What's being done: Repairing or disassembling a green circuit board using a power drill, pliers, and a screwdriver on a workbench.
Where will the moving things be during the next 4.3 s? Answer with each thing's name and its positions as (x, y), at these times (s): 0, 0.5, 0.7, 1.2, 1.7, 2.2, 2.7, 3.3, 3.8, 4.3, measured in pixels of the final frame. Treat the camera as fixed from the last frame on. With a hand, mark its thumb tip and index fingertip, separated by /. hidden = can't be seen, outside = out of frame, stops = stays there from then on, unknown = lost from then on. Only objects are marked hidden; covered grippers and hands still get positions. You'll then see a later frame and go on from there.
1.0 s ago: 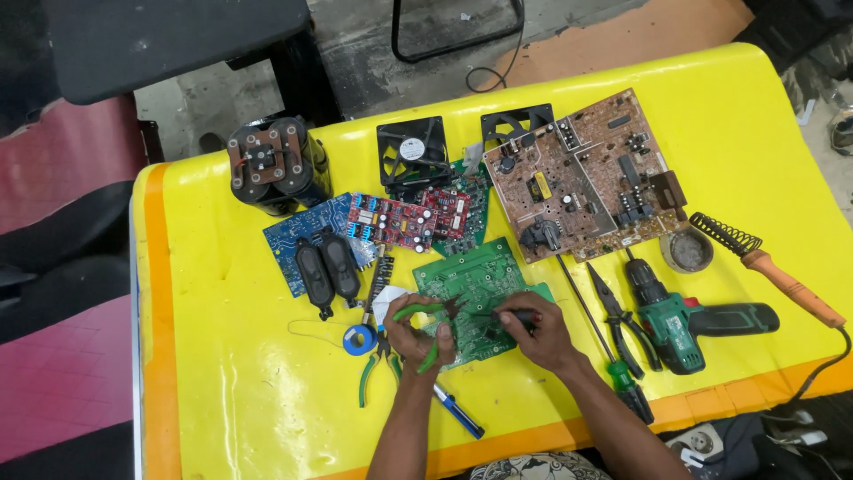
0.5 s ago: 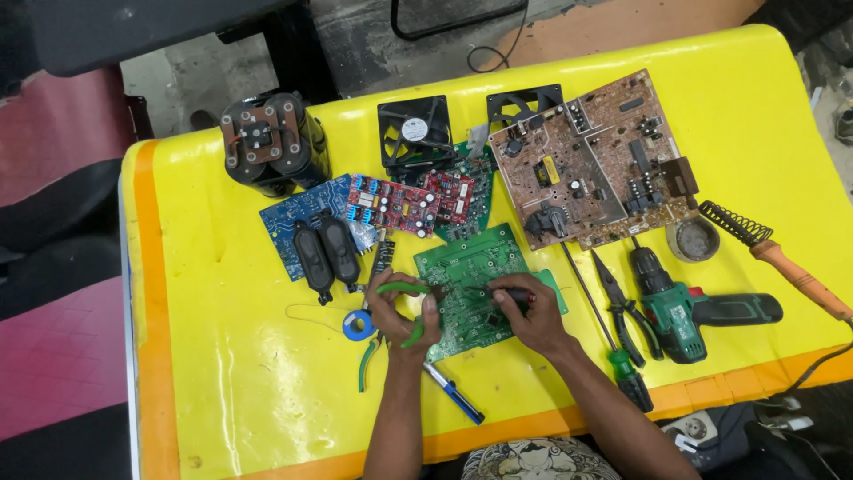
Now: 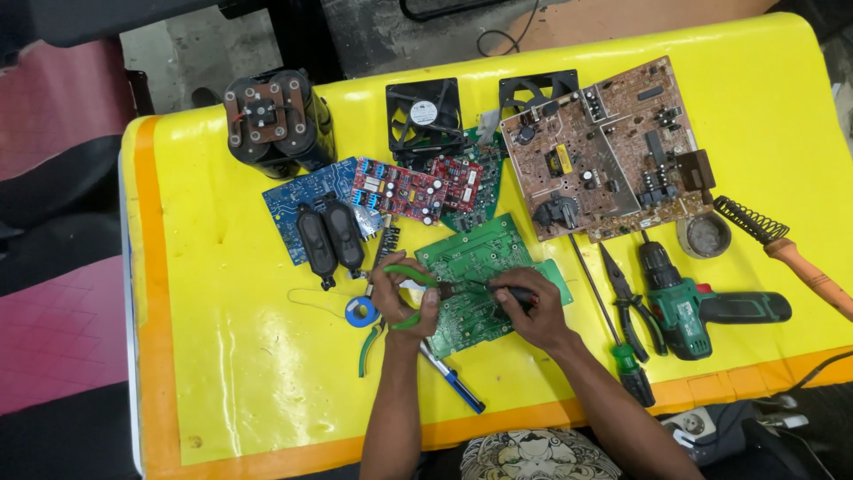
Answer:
green-handled cutting pliers: (420, 289) (415, 290) (413, 292) (421, 296) (420, 297) (431, 293) (435, 289) (440, 290) (437, 290) (426, 290)
small black-handled screwdriver: (508, 291) (503, 299) (504, 297) (507, 292) (515, 286) (516, 281) (532, 271) (547, 277) stops
left hand: (429, 285)/(401, 252) (429, 292)/(397, 256) (428, 293)/(394, 260) (436, 300)/(404, 264) (432, 293)/(395, 267) (444, 289)/(408, 261) (453, 286)/(411, 260) (455, 287)/(410, 262) (454, 289)/(411, 262) (434, 282)/(399, 255)
right hand: (499, 288)/(493, 284) (492, 300)/(488, 291) (494, 294)/(488, 285) (499, 289)/(493, 284) (506, 285)/(500, 281) (507, 280)/(504, 272) (524, 271)/(520, 262) (540, 273)/(535, 272) (546, 273)/(537, 273) (548, 271)/(540, 268)

